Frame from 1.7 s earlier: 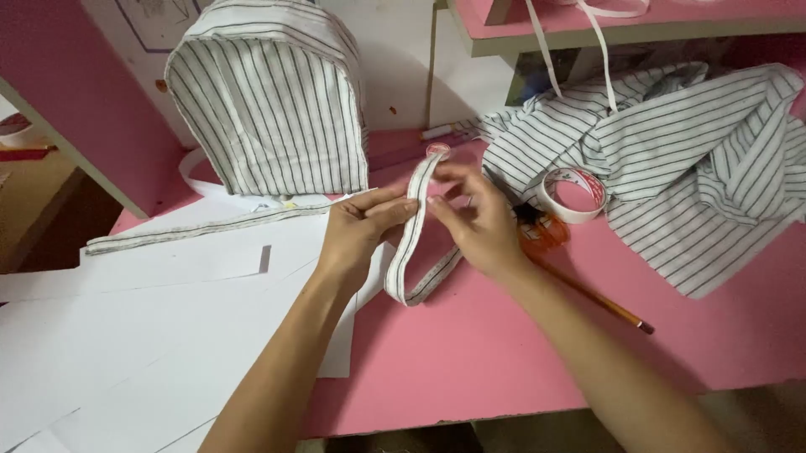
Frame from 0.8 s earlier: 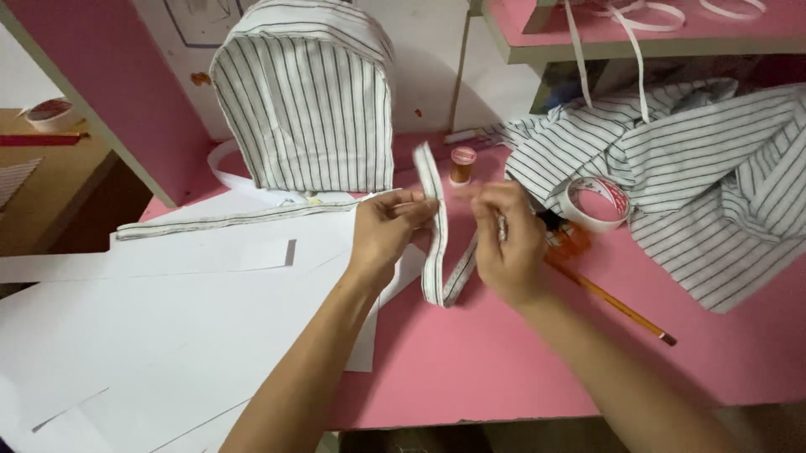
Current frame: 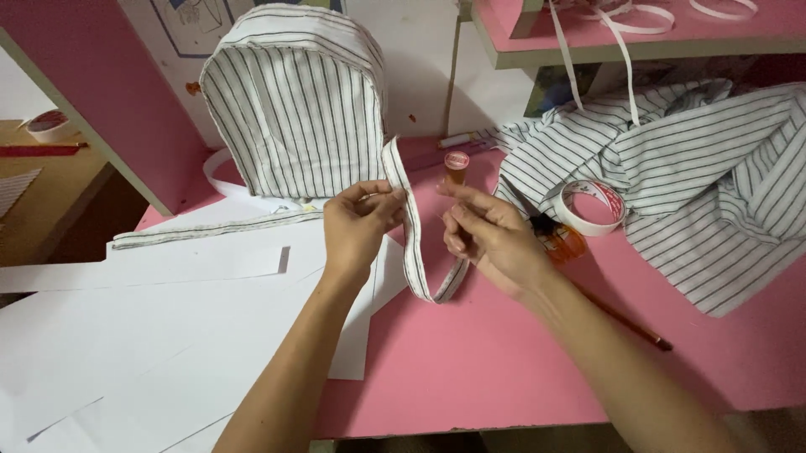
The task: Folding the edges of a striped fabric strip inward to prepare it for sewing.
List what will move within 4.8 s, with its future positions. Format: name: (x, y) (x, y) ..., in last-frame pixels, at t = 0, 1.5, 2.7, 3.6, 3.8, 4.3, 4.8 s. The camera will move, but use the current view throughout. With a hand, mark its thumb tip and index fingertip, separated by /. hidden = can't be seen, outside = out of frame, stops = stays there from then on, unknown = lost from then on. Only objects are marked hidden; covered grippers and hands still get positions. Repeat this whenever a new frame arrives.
striped fabric strip: (413, 258) (445, 266) (446, 273) (432, 264) (429, 261) (430, 263) (435, 266)
sewing needle with thread: (445, 180) (444, 212) (443, 212) (439, 203) (440, 213) hidden hidden
left hand: (400, 195)/(394, 191) (436, 212)/(432, 201) (436, 215)/(438, 207) (417, 204)/(418, 196) (413, 198)/(414, 192) (438, 216)/(436, 208) (445, 227)/(444, 219)
right hand: (455, 211)/(442, 188) (450, 217)/(446, 221) (449, 218)/(443, 216) (455, 212)/(455, 208) (448, 219)/(447, 211) stops

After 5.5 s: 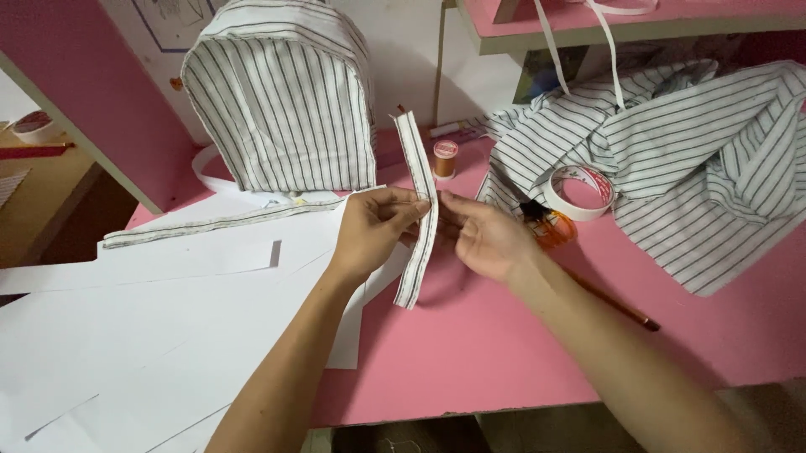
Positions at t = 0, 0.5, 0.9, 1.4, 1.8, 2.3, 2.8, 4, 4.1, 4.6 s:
striped fabric strip: (421, 254) (417, 253) (421, 256) (414, 255) (403, 257) (410, 265) (394, 266) (407, 257) stops
sewing needle with thread: hidden hidden hidden (461, 157) (450, 179) (461, 164) (474, 148) (426, 198) stops
left hand: (427, 206)/(424, 203) (426, 215)/(429, 218) (432, 210)/(431, 212) (417, 197)/(415, 195) (407, 188)/(397, 181) (446, 219)/(442, 188) (423, 188)/(435, 193) (415, 187)/(415, 183) stops
right hand: (450, 196)/(445, 194) (453, 198)/(453, 191) (471, 171)/(466, 167) (470, 175)/(470, 174) (453, 185)/(448, 185) (448, 190)/(442, 187) (477, 168)/(471, 164) (436, 207)/(427, 198) stops

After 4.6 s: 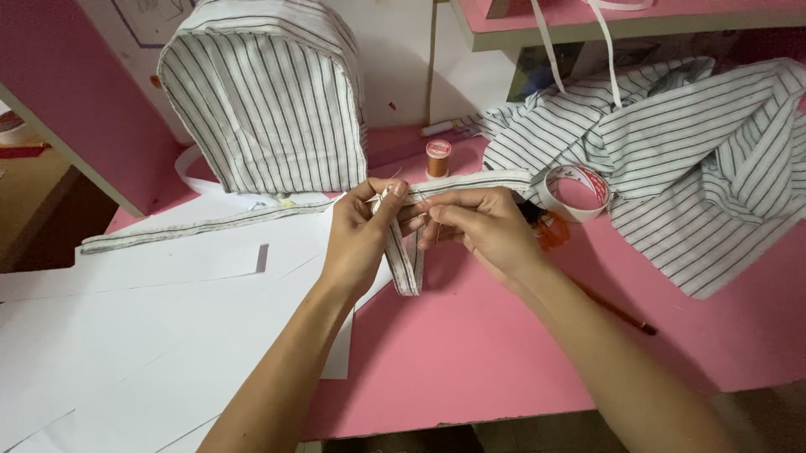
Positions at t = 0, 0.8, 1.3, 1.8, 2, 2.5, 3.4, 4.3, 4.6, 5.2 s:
striped fabric strip: (399, 260) (396, 260) (397, 261) (389, 266) (386, 269) (400, 273) (426, 262) (439, 270) (454, 269) (446, 262)
left hand: (402, 185)/(409, 188) (401, 185)/(408, 187) (403, 187)/(408, 184) (405, 187)/(410, 182) (411, 193)/(410, 184) (406, 213)/(415, 205) (413, 197)/(415, 194) (413, 215)/(412, 214) (418, 212)/(417, 211) (401, 201)/(396, 206)
right hand: (430, 213)/(419, 202) (427, 213)/(416, 199) (425, 210)/(415, 197) (427, 211)/(414, 199) (427, 210)/(414, 198) (432, 208)/(420, 203) (431, 202)/(421, 193) (430, 214)/(420, 202) (424, 210)/(422, 196) (444, 191)/(440, 185)

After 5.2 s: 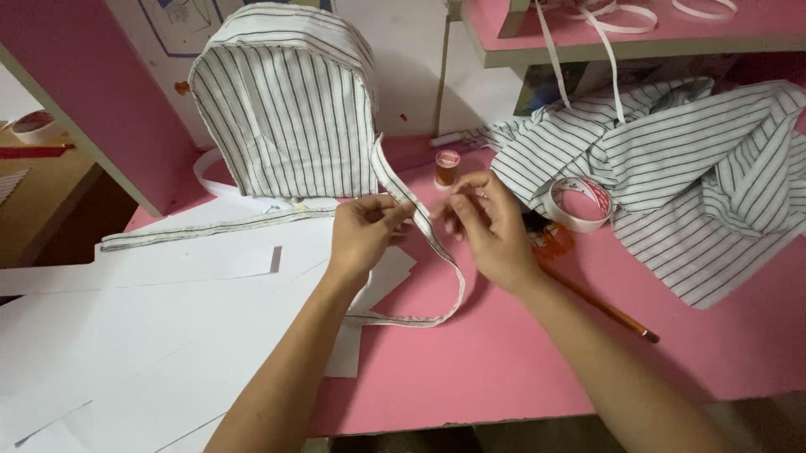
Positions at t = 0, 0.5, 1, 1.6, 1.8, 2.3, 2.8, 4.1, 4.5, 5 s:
striped fabric strip: (455, 267) (456, 270) (465, 277) (468, 280) (472, 282) (461, 267) (474, 272) (450, 282) (445, 283) (440, 283)
left hand: (413, 208)/(408, 212) (415, 204)/(413, 207) (426, 210)/(425, 214) (425, 214)/(424, 209) (430, 219)/(430, 215) (414, 206)/(412, 200) (427, 224)/(436, 214) (437, 213)/(436, 226) (434, 216)/(431, 228) (439, 221)/(439, 232)
right hand: (456, 198)/(453, 192) (448, 210)/(433, 201) (442, 219)/(435, 215) (444, 218)/(436, 219) (448, 220)/(441, 220) (441, 211)/(439, 193) (448, 209)/(443, 206) (463, 191)/(456, 200) (445, 215)/(443, 211) (453, 208)/(454, 207)

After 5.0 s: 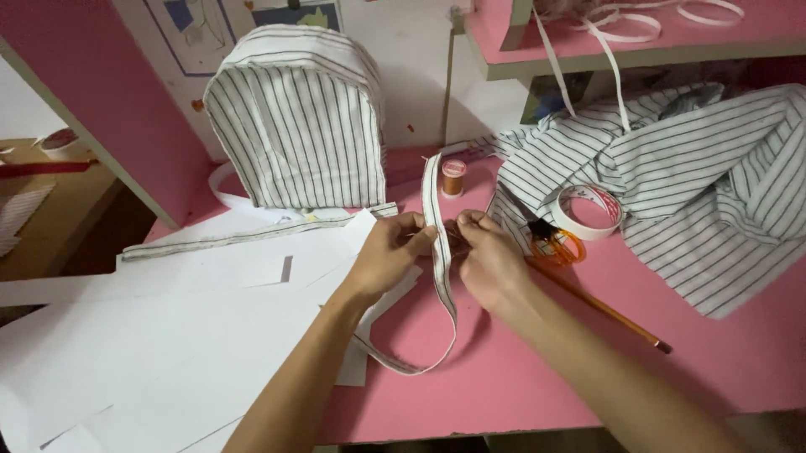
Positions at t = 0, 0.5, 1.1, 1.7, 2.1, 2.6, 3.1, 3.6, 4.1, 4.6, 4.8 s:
striped fabric strip: (445, 292) (439, 294) (425, 291) (443, 285) (449, 287) (450, 286) (452, 288) (446, 288) (445, 291) (430, 286) (395, 301)
sewing needle with thread: hidden (463, 187) (446, 207) (451, 191) (440, 209) (439, 217) hidden hidden hidden hidden (455, 188)
left hand: (443, 230)/(442, 241) (434, 216)/(434, 228) (416, 210)/(398, 192) (416, 210)/(421, 190) (426, 217)/(424, 189) (427, 219)/(401, 180) (432, 225)/(409, 184) (432, 220)/(414, 184) (434, 220)/(427, 202) (447, 221)/(452, 206) (434, 213)/(439, 203)
right hand: (457, 217)/(458, 216) (463, 201)/(462, 201) (451, 215)/(449, 208) (454, 205)/(451, 196) (443, 210)/(441, 205) (443, 222)/(436, 212) (453, 224)/(438, 221) (449, 225)/(444, 229) (459, 207)/(447, 205) stops

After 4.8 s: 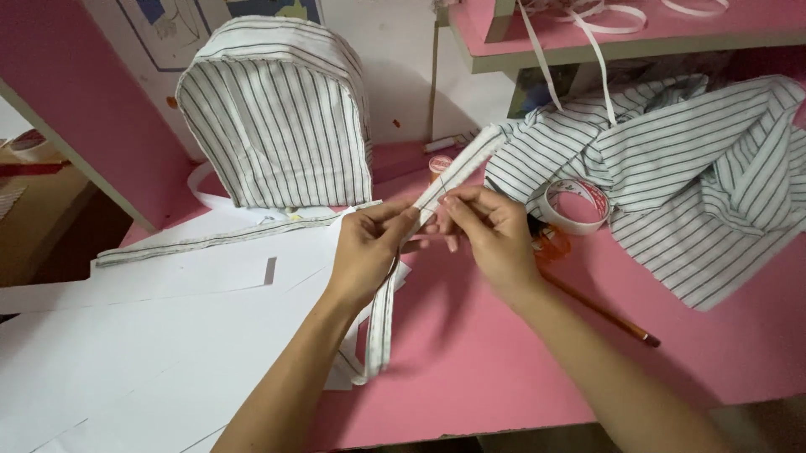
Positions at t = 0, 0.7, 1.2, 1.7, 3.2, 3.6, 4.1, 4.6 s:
striped fabric strip: (383, 302) (394, 298) (397, 299) (396, 301) (417, 294) stops
sewing needle with thread: (442, 185) (424, 214) (426, 215) (425, 216) hidden hidden hidden (431, 211)
left hand: (421, 210)/(426, 200) (420, 212)/(414, 205) (420, 214)/(420, 208) (424, 213)/(420, 209) (422, 220)/(407, 183) (419, 227)/(406, 205) (415, 219)/(407, 196) (411, 222)/(401, 201)
right hand: (446, 200)/(437, 201) (427, 218)/(422, 228) (434, 220)/(426, 226) (434, 222)/(423, 224) (427, 214)/(421, 216) (426, 217)/(423, 224) (435, 213)/(428, 214) (435, 208)/(431, 208)

